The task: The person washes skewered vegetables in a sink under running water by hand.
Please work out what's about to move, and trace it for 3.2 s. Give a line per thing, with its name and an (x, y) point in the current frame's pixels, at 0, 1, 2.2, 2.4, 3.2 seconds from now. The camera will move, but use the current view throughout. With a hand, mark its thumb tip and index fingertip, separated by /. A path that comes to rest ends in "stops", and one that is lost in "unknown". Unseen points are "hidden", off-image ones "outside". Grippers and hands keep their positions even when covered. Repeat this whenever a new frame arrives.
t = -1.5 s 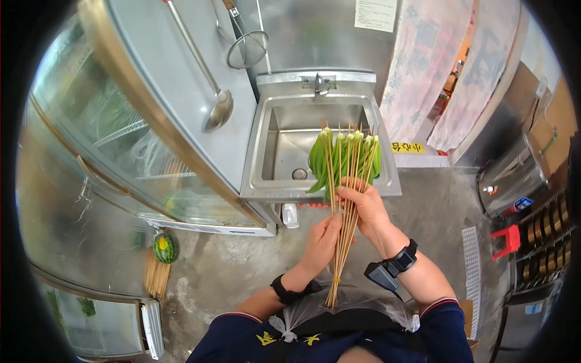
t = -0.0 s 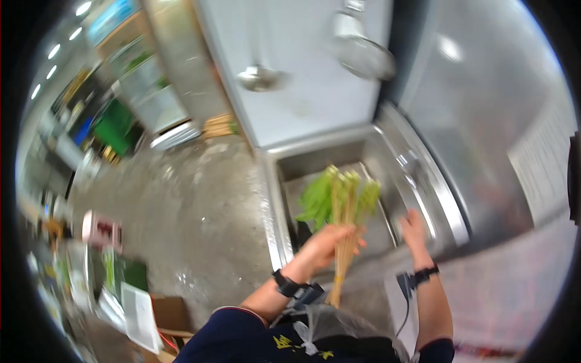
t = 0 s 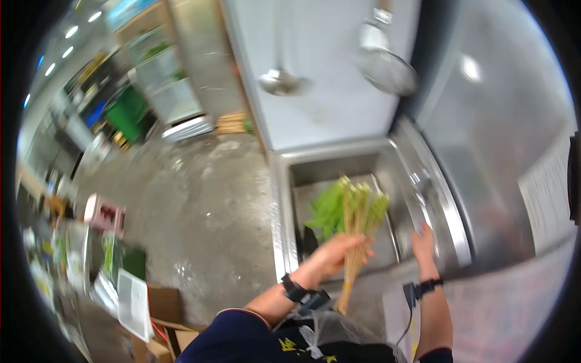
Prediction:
bundle of skewered leafy greens: (352, 227) (397, 221) (400, 228) (400, 227) (392, 229)
left hand: (362, 234)/(371, 238) (411, 222)/(414, 230) (410, 226)/(412, 247) (406, 222)/(411, 241) (392, 220)/(396, 232)
right hand: (412, 230)/(421, 222) (401, 208)/(393, 213) (394, 212)/(390, 213) (395, 213)/(392, 212) (387, 213)/(386, 211)

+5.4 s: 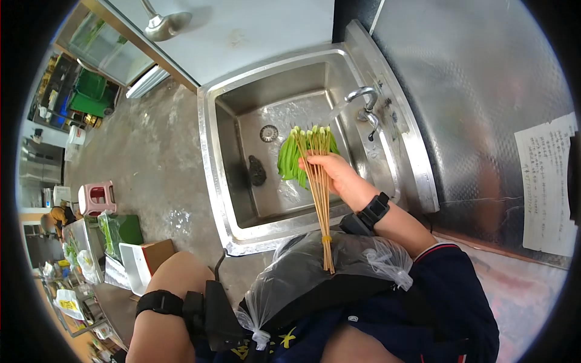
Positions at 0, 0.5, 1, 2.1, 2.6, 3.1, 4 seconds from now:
bundle of skewered leafy greens: hidden hidden (305, 175) (285, 180) (275, 185) (273, 180) (264, 189)

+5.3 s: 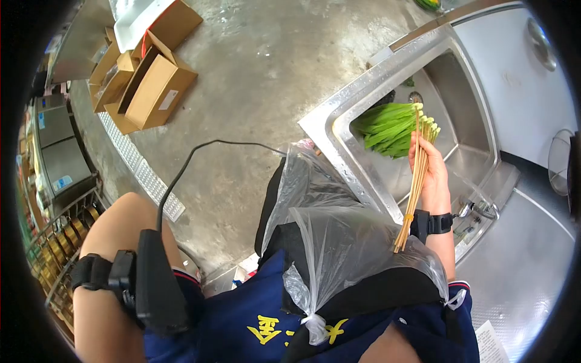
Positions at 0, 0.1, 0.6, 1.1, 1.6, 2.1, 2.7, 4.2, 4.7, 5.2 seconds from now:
bundle of skewered leafy greens: (415, 154) (416, 155) (415, 152) (435, 167) (456, 198) (458, 206) (457, 201) (467, 181) (467, 181) (462, 172)
right hand: (421, 134)/(414, 131) (422, 135)/(416, 132) (423, 137)/(417, 133) (450, 159)/(447, 150) (467, 189)/(463, 182) (468, 198)/(466, 190) (469, 189)/(465, 182) (468, 191)/(466, 184) (471, 194)/(470, 186) (465, 183)/(464, 179)

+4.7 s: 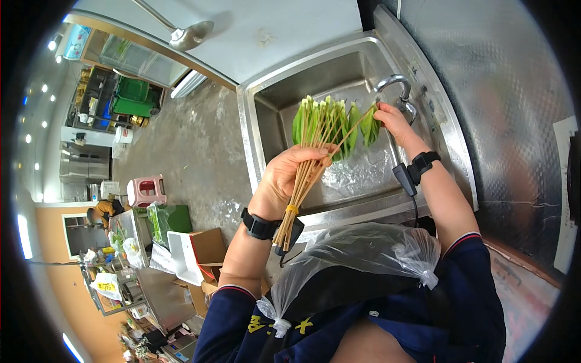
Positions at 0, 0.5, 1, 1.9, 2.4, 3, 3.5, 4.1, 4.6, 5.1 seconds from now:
bundle of skewered leafy greens: (320, 148) (317, 147) (319, 149) (318, 151) (322, 148) (317, 149) (326, 146) (332, 149) (322, 144) (320, 139)
left hand: (323, 149)/(335, 146) (318, 145)/(330, 142) (327, 157)/(336, 152) (323, 162)/(332, 157) (328, 160)/(338, 153) (321, 159)/(330, 148) (337, 158)/(346, 151) (342, 160)/(351, 154) (330, 149)/(342, 147) (323, 135)/(338, 134)

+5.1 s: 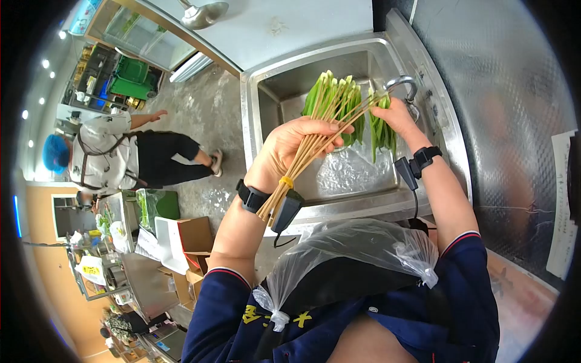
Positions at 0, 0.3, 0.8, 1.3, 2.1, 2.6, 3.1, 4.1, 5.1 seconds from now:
bundle of skewered leafy greens: (327, 130) (325, 130) (325, 131) (327, 126) (326, 128) (335, 125) (340, 132) (345, 133) (348, 132)
left hand: (335, 123)/(348, 124) (331, 124)/(343, 127) (332, 127)/(344, 131) (338, 121)/(349, 124) (339, 122)/(350, 125) (348, 121)/(360, 121) (355, 121)/(369, 123) (364, 117)/(377, 122) (368, 114)/(380, 118)
right hand: (373, 106)/(373, 102) (373, 111)/(371, 103) (378, 112)/(373, 104) (377, 107)/(374, 99) (380, 114)/(378, 104) (384, 109)/(393, 103) (370, 108)/(374, 108) (381, 108)/(385, 106) (383, 114)/(385, 112)

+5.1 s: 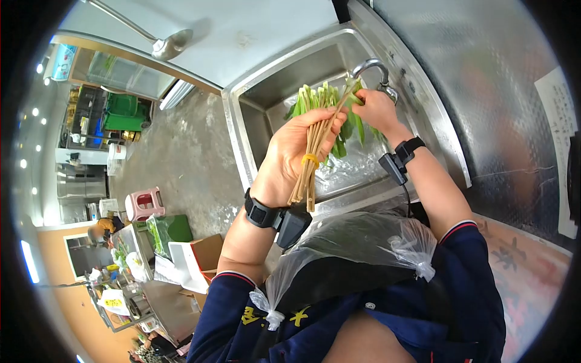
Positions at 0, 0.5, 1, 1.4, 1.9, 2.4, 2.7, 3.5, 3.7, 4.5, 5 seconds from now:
bundle of skewered leafy greens: (321, 129) (319, 128) (315, 126) (319, 127) (319, 131) (312, 132) (304, 141) (313, 141) stops
left hand: (329, 107)/(344, 109) (328, 109)/(343, 110) (322, 107)/(338, 108) (326, 109)/(342, 110) (326, 111)/(343, 114) (319, 135)/(334, 129) (304, 166)/(319, 159) (304, 160)/(318, 138) (303, 159)/(317, 139) (298, 161)/(314, 142) (299, 161)/(313, 142)
right hand: (358, 103)/(360, 101) (356, 103)/(356, 96) (347, 99)/(348, 93) (353, 103)/(354, 96) (359, 99)/(361, 95) (363, 102)/(366, 96) (356, 91)/(351, 88) (354, 95)/(351, 93) (355, 98)/(350, 96) (351, 103)/(347, 103) (354, 103)/(347, 100)

